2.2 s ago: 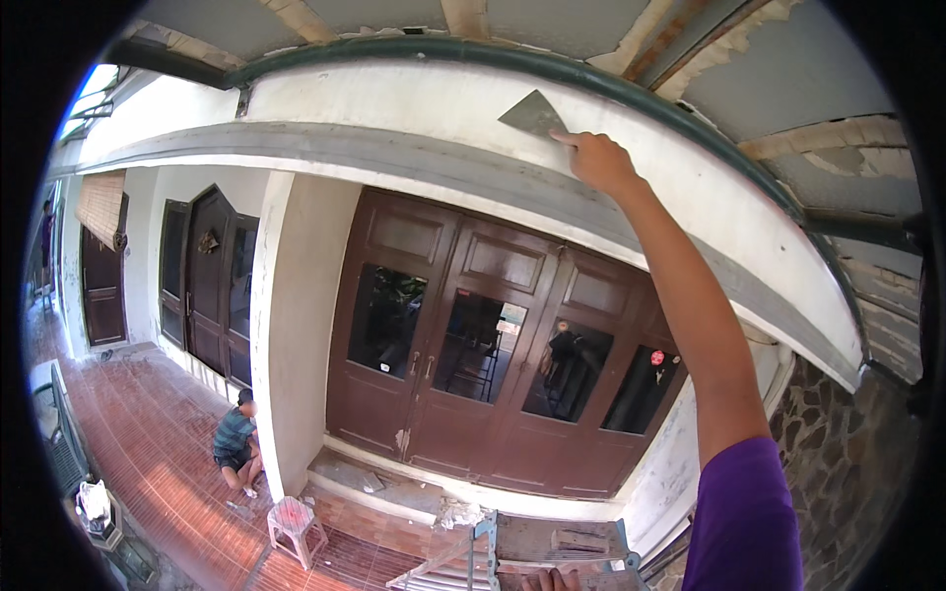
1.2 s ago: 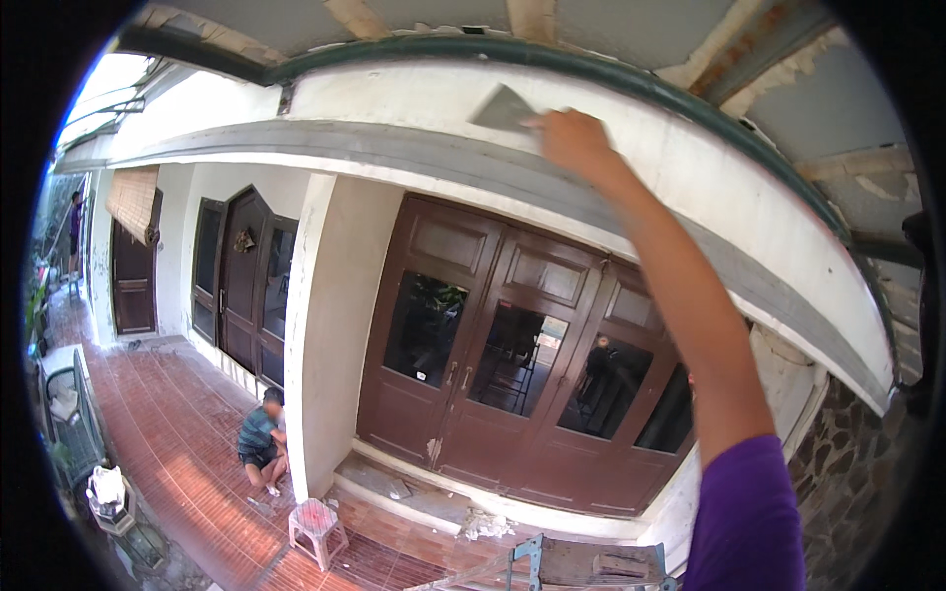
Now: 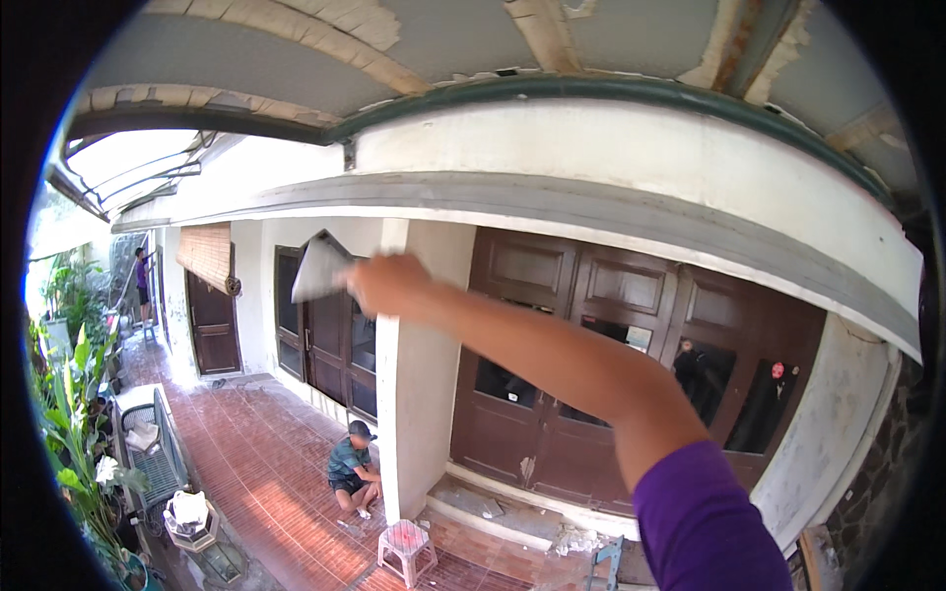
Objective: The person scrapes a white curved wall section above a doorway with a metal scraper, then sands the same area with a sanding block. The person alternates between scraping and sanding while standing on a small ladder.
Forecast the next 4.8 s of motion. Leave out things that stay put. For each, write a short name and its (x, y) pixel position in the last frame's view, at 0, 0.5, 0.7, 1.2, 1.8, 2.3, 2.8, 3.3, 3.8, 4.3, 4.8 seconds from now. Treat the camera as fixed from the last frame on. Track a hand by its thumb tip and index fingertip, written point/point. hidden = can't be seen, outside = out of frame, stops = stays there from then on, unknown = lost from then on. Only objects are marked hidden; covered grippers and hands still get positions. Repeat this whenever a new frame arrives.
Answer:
metal scraper with wooden handle: (325, 273) (647, 503) (672, 538) (614, 585) (744, 472) (801, 306) (743, 286) (700, 276) (606, 255) (564, 248) (492, 239)
right hand: (365, 290)/(348, 288) (671, 522)/(664, 507) (693, 565)/(689, 551) outside (765, 496)/(751, 487) (815, 322)/(808, 314) (765, 310)/(762, 302) (714, 290)/(710, 280) (640, 277)/(638, 269) (570, 258)/(570, 252) (514, 258)/(512, 250)

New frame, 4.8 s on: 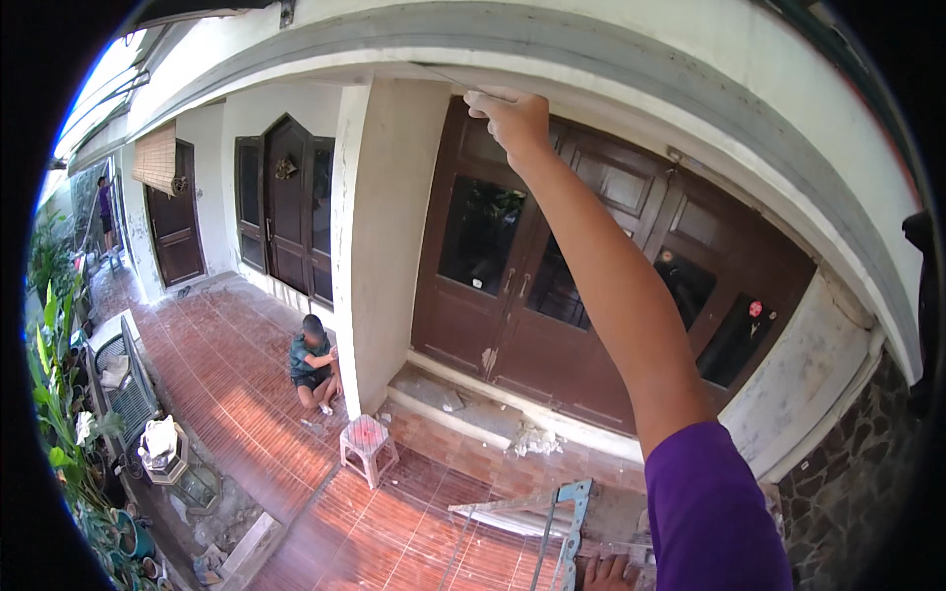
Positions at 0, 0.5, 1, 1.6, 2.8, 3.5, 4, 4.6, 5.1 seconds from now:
metal scraper with wooden handle: (451, 80) (509, 97) (554, 99) (492, 103) (816, 408) (715, 571) (685, 579) outside (660, 569)
left hand: outside/(629, 568) outside/(629, 561) (637, 588)/(622, 562) (612, 589)/(607, 556) (617, 564)/(603, 554) (608, 569)/(592, 558) (624, 565)/(607, 552) (638, 582)/(622, 553) (642, 582)/(622, 550)
right hand: (479, 104)/(479, 97) (533, 122)/(536, 116) (576, 118)/(577, 114) (516, 133)/(516, 127) (815, 445)/(814, 437) (729, 581)/(729, 575) outside outside outside/(661, 588)

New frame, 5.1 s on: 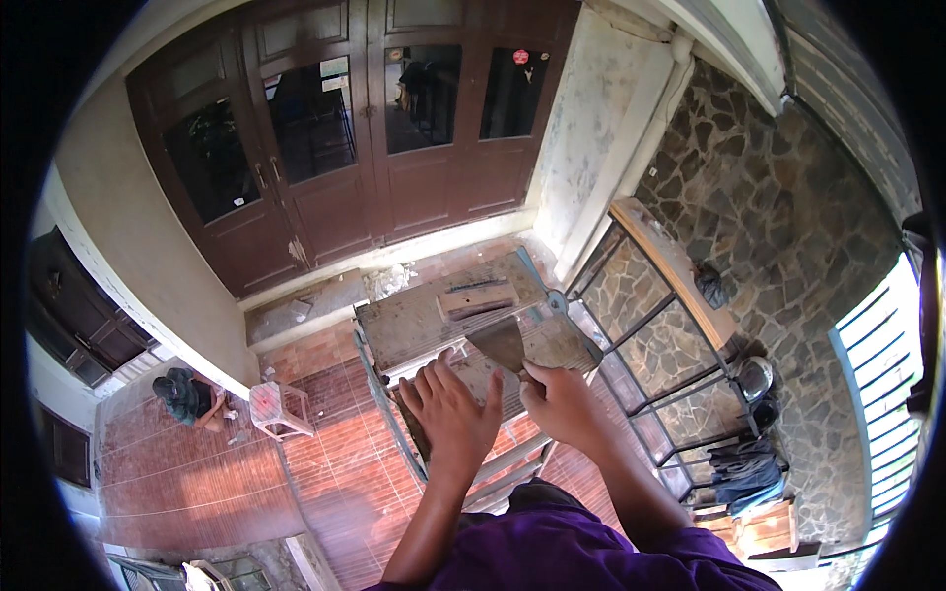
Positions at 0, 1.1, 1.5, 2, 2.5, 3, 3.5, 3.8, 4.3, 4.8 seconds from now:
metal scraper with wooden handle: (506, 349) (497, 353) (491, 354) (483, 348) (489, 351) (504, 360) (495, 355) stops
wooden sanding block with sandpaper: (477, 301) (467, 300) (452, 314) (470, 278) (500, 259) (511, 266) hidden hidden hidden hidden
left hand: (494, 375)/(445, 355) (511, 408)/(508, 376) (506, 392)/(492, 368) (487, 382)/(479, 357) (507, 382)/(490, 359) (517, 380)/(500, 357) (515, 375)/(495, 356) (512, 376)/(493, 357) (510, 383)/(491, 359) (514, 375)/(493, 354)
right hand: (527, 386)/(526, 367) (487, 310)/(469, 275) (468, 333)/(447, 302) (476, 296)/(464, 270) (503, 250)/(492, 256) (507, 263)/(504, 247) unknown

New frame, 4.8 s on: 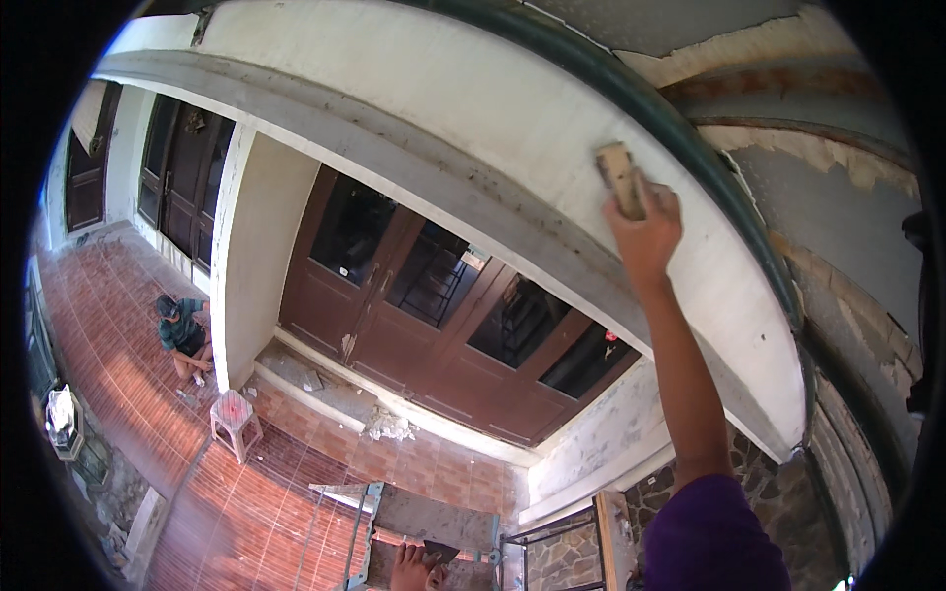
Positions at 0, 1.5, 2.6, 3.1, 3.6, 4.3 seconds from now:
metal scraper with wooden handle: (436, 556) (438, 554) (403, 539) (412, 540) (421, 545) (437, 515)
wooden sanding block with sandpaper: (621, 180) (684, 258) (708, 262) (717, 278) (713, 264) (689, 264)
left hand: (438, 574)/(435, 554) (425, 565)/(424, 554) (412, 551)/(395, 548) (414, 551)/(391, 548) (417, 550)/(406, 554) (415, 541)/(437, 524)
right hand: (604, 205)/(619, 174) (689, 262)/(712, 254) (687, 259)/(709, 245) (689, 269)/(712, 258) (688, 268)/(714, 257) (687, 276)/(710, 264)

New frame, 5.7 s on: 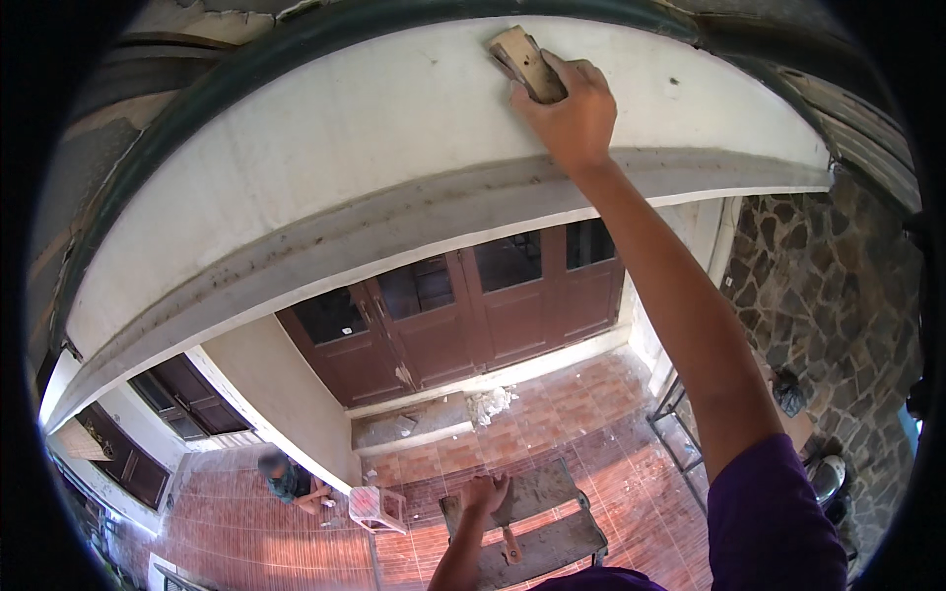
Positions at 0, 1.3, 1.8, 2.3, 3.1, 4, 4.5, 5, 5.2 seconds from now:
wooden sanding block with sandpaper: (528, 65) (538, 63) (538, 87) (524, 119) (590, 89) (455, 71) (449, 95) (528, 82) (550, 92)
left hand: (508, 476)/(490, 483) (512, 479)/(492, 476) (513, 482)/(497, 475) stops
right hand: (513, 99)/(527, 63) (549, 88)/(551, 51) (554, 94)/(558, 57) (540, 114)/(547, 77) (588, 103)/(604, 78) (458, 99)/(482, 66) (473, 100)/(484, 67) (527, 122)/(523, 83) (546, 127)/(536, 87)

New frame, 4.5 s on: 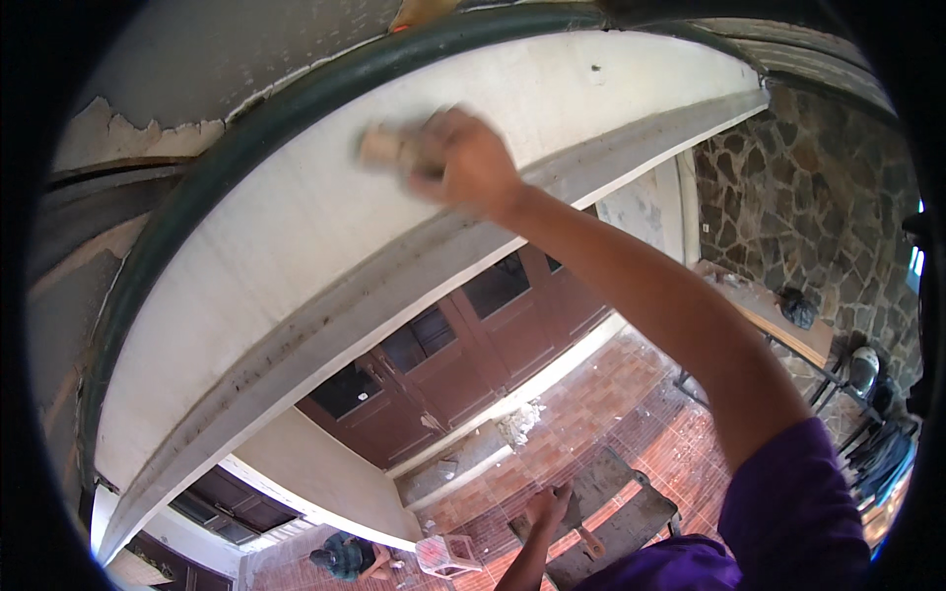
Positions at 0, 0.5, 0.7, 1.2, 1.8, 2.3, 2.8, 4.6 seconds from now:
wooden sanding block with sandpaper: (399, 151) (466, 116) (489, 118) (538, 82) (538, 80) (513, 88) (528, 95) (636, 467)
left hand: (572, 480)/(551, 475) (572, 478)/(552, 478) (573, 480)/(552, 479) (569, 485)/(552, 489) (570, 487)/(553, 489) (565, 488)/(549, 490) (568, 485)/(550, 488) (634, 458)/(609, 445)
right hand: (422, 149)/(423, 115) (476, 153)/(462, 119) (494, 152)/(475, 118) (537, 120)/(533, 86) (549, 94)/(560, 74) (531, 95)/(535, 66) (535, 112)/(539, 82) (649, 439)/(622, 477)

